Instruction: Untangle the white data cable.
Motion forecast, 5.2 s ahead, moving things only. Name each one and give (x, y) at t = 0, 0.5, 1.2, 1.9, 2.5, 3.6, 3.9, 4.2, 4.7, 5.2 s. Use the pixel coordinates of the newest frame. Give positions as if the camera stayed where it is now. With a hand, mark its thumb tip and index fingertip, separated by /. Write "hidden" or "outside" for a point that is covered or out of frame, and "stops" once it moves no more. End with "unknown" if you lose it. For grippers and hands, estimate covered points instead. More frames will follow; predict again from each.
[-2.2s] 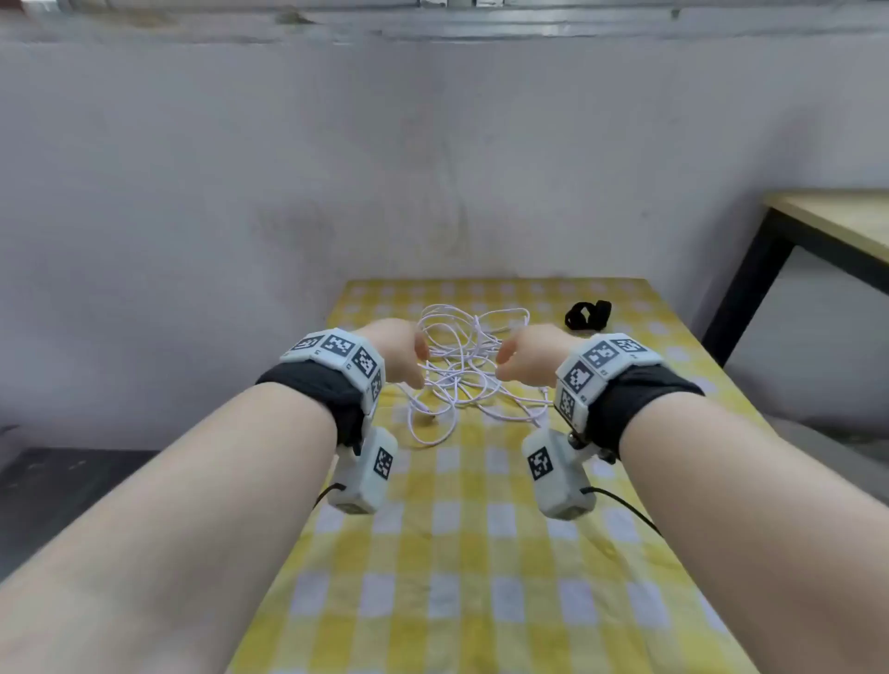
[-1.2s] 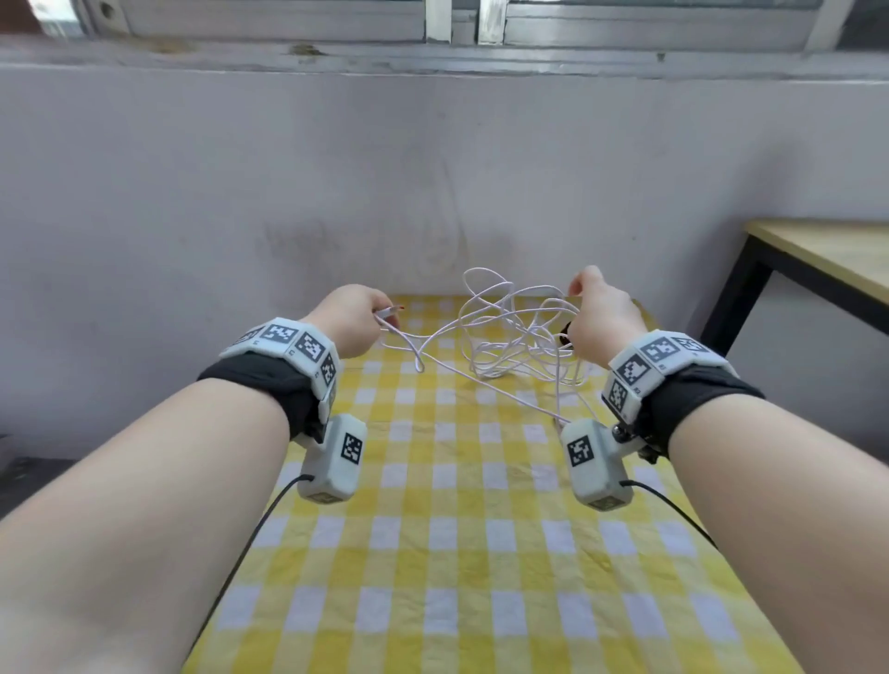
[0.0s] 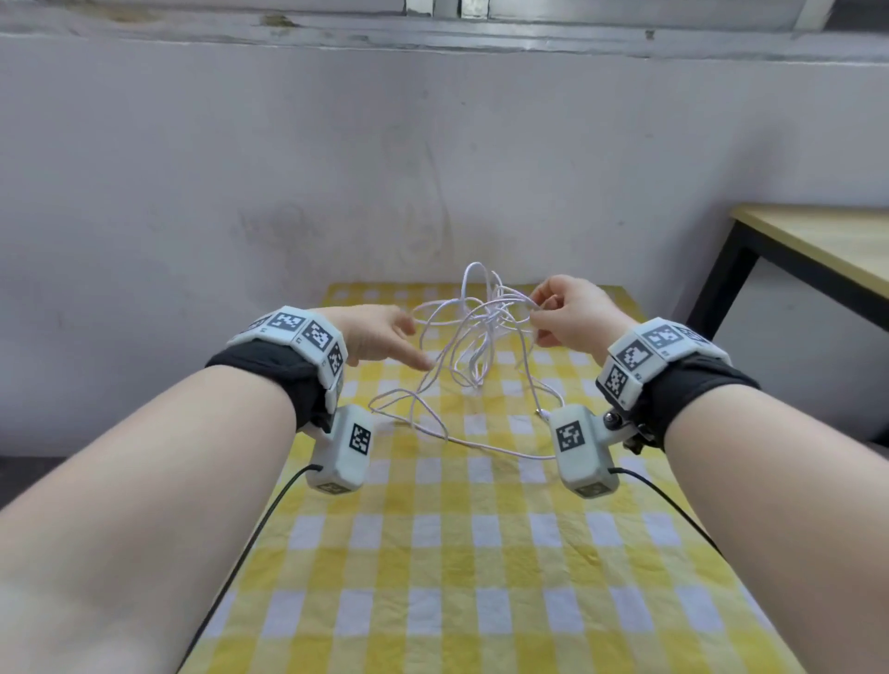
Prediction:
white data cable: (475, 331) (472, 333) (454, 351) (448, 365) (448, 353) (491, 375) (516, 347) (557, 371) (529, 370) (599, 338)
left hand: (436, 362)/(415, 337) (421, 347)/(426, 336) (416, 329)/(426, 321) (496, 287)/(502, 301) (326, 296)/(338, 317) (478, 260)/(468, 237) (412, 197)/(417, 216) (377, 264)/(376, 270) (507, 234)/(506, 250) (368, 254)/(367, 258)
right hand: (534, 320)/(528, 312) (544, 412)/(532, 405) (560, 367)/(548, 378) (481, 263)/(488, 272) (519, 279)/(521, 287) (490, 239)/(479, 246) (547, 239)/(547, 239) (582, 253)/(575, 270) (533, 254)/(536, 273) (591, 283)/(597, 298)

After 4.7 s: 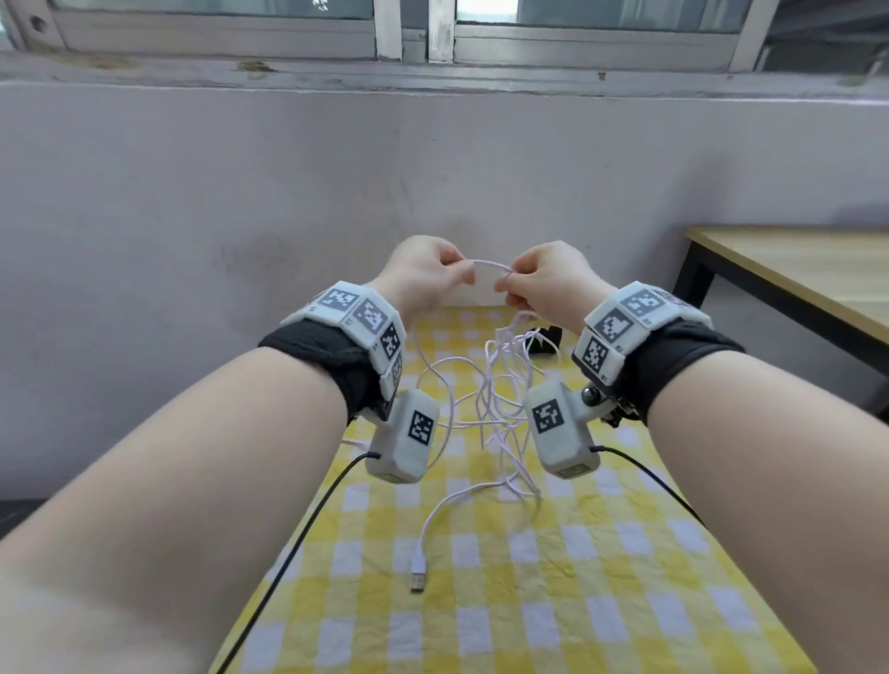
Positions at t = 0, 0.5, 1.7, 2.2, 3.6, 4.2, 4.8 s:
white data cable: (500, 389) (565, 356) (537, 368) (510, 402) (508, 403) (512, 369) (483, 407)
left hand: (473, 263)/(473, 277) (344, 284)/(344, 287) (383, 280)/(383, 289) (510, 353)/(510, 351) (495, 347)/(487, 333) (474, 311)/(479, 312) (515, 355)/(511, 331)
right hand: (499, 280)/(502, 298) (555, 305)/(561, 319) (554, 322)/(542, 320) (497, 337)/(513, 365) (514, 373)/(515, 378) (554, 362)/(555, 343) (498, 300)/(503, 305)

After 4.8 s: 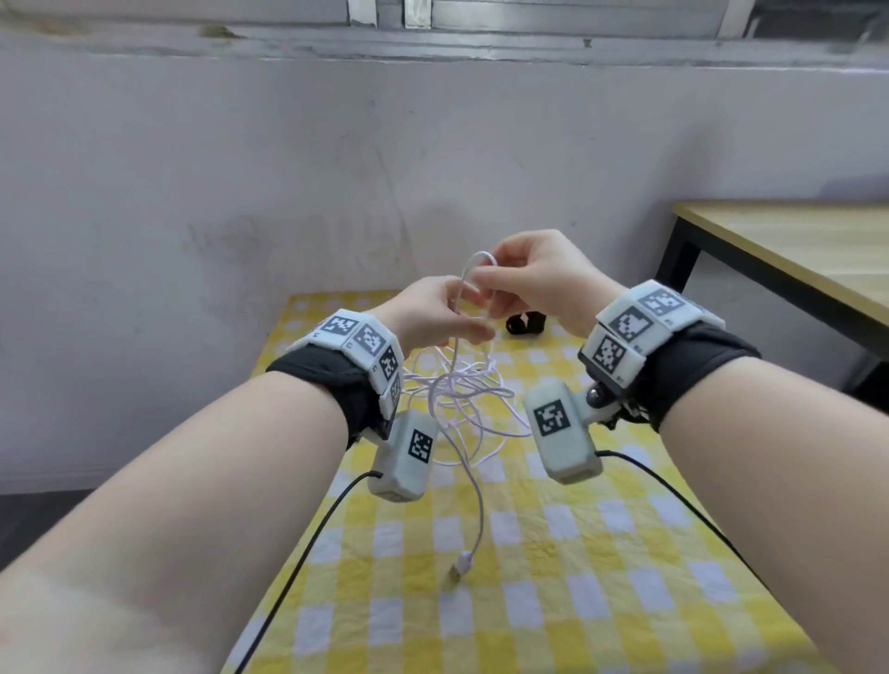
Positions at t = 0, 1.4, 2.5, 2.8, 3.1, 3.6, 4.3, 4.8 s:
white data cable: (463, 389) (480, 406) (500, 403) (488, 391) (473, 388) (452, 394) (446, 393) (490, 410)
left hand: (495, 335)/(491, 310) (366, 259)/(361, 283) (354, 303)/(347, 306) (477, 296)/(470, 314) (340, 246)/(337, 264) (379, 190)/(392, 210) (445, 276)/(443, 289) (266, 226)/(265, 240)
right hand: (476, 278)/(481, 283) (521, 305)/(533, 321) (508, 318)/(511, 334) (482, 317)/(492, 331) (533, 322)/(525, 330) (451, 330)/(457, 330) (443, 298)/(459, 327) (540, 305)/(552, 330)

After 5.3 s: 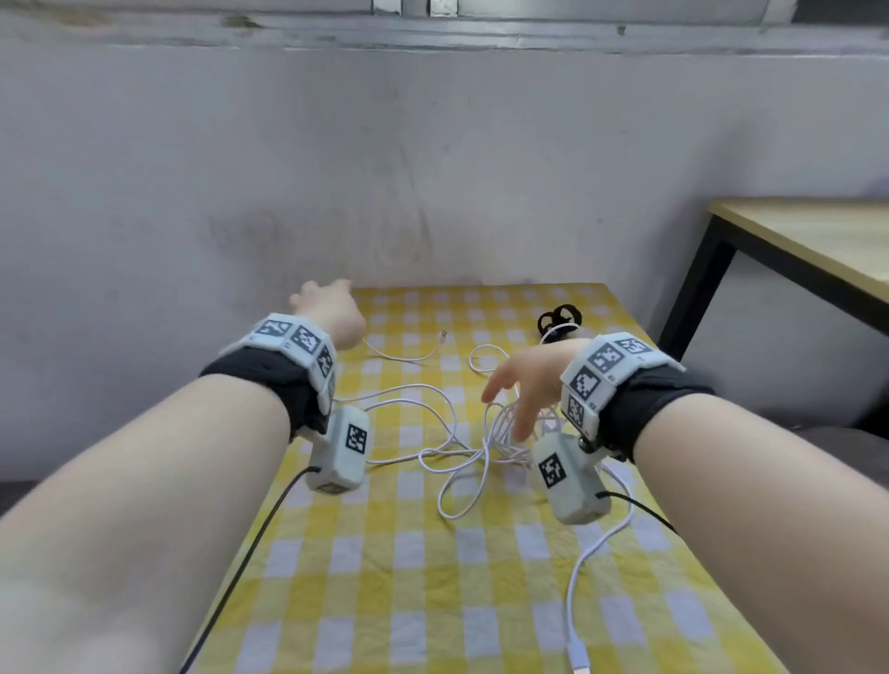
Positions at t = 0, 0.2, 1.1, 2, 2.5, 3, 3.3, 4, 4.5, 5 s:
white data cable: (493, 438) (501, 440) (529, 369) (514, 362) (597, 368) (547, 376) (543, 381) (544, 346) (513, 357) (505, 342)
left hand: (348, 320)/(344, 283) (441, 374)/(461, 343) (482, 373)/(486, 383) (449, 248)/(449, 265) (359, 240)/(360, 256) (481, 306)/(496, 254) (514, 302)/(529, 284) (427, 278)/(418, 300) (488, 293)/(489, 296) (460, 292)/(470, 299)
right hand: (517, 438)/(485, 399) (517, 412)/(506, 400) (574, 354)/(566, 353) (507, 325)/(501, 340) (604, 315)/(597, 318) (521, 321)/(547, 330) (497, 336)/(530, 335) (541, 303)/(549, 284) (536, 299)/(517, 295) (521, 325)/(527, 337)

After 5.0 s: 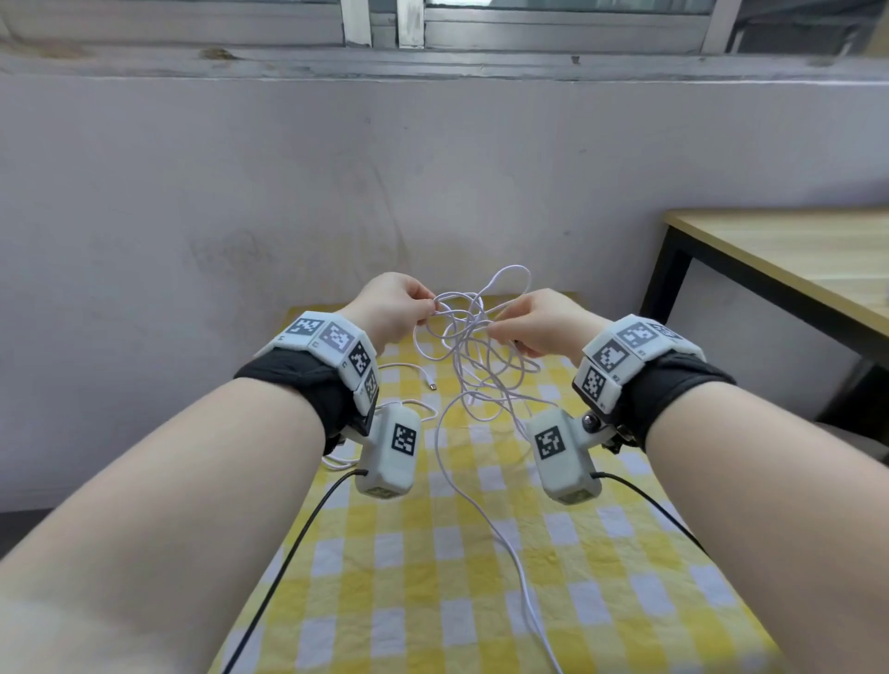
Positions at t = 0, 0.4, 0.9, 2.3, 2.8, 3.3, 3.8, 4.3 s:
white data cable: (475, 347) (472, 365) (477, 364) (461, 384) (463, 391) (450, 382) (461, 401) (449, 389)
left hand: (431, 302)/(440, 309) (420, 319)/(432, 315) (449, 339)/(441, 338) (431, 350)/(435, 368) (439, 346)/(440, 363) (416, 348)/(419, 366) (449, 349)/(448, 364) (416, 346)/(421, 369)
right hand: (489, 331)/(495, 342) (483, 347)/(473, 338) (493, 343)/(491, 337) (490, 318)/(494, 314) (464, 343)/(443, 340) (557, 310)/(553, 307) (453, 350)/(448, 351) (506, 322)/(497, 309)

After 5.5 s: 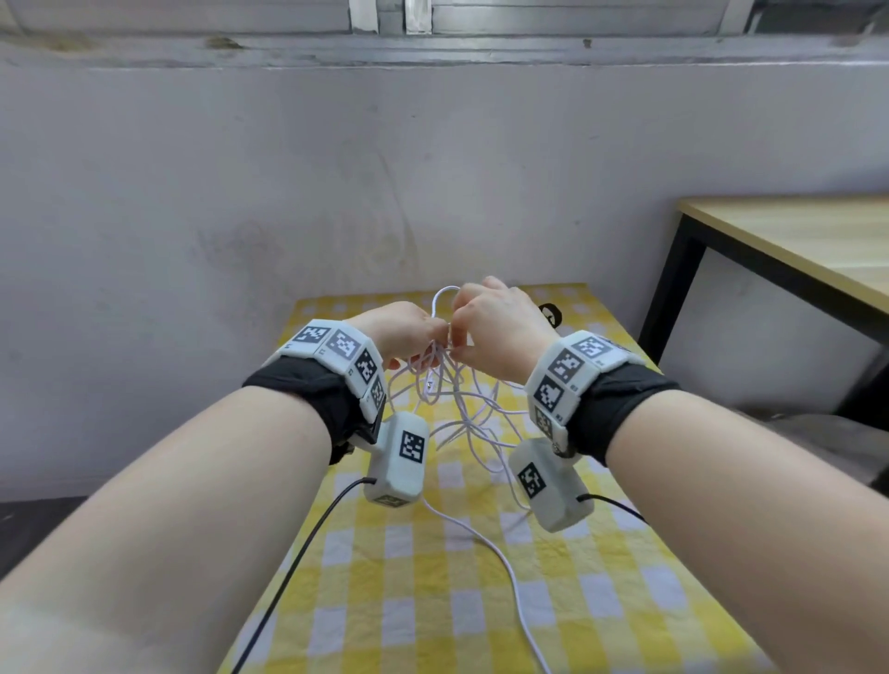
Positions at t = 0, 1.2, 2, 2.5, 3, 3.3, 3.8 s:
white data cable: (461, 389) (459, 360) (458, 381) (435, 370) (441, 373) (446, 375) (434, 371)
left hand: (446, 334)/(441, 358) (430, 324)/(436, 340) (431, 333)/(439, 349) (383, 326)/(387, 350) (393, 327)/(393, 348) (421, 332)/(428, 344) (376, 338)/(378, 352)
right hand: (449, 340)/(452, 338) (499, 310)/(500, 309) (462, 322)/(456, 317) (588, 303)/(581, 293) (502, 322)/(487, 313) (458, 348)/(448, 351) (574, 305)/(564, 300)

